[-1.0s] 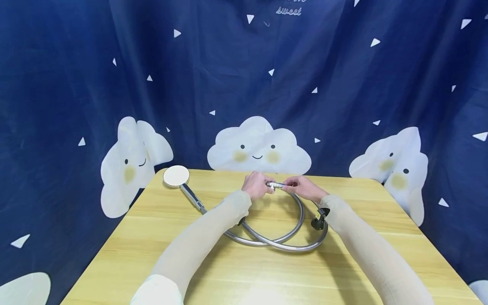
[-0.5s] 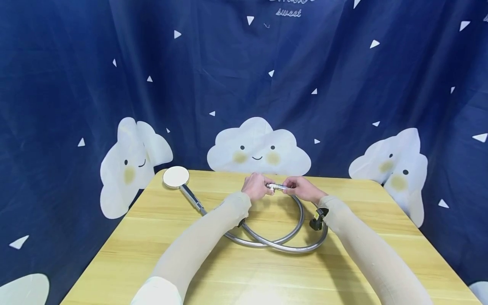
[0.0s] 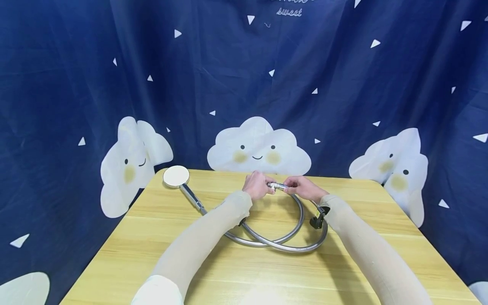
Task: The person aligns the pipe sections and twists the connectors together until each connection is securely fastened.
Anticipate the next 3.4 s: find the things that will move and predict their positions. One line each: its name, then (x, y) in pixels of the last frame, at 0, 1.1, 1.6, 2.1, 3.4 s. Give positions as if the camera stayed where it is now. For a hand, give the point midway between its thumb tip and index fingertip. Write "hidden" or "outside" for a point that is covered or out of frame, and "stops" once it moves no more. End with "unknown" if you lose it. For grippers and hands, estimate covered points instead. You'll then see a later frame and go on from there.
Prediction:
small chrome hose connector: (273, 186) (274, 185) (276, 184) (284, 181) (298, 185)
left hand: (276, 188) (277, 186) (277, 183) (271, 182) (259, 189)
right hand: (283, 190) (285, 190) (287, 189) (293, 188) (307, 194)

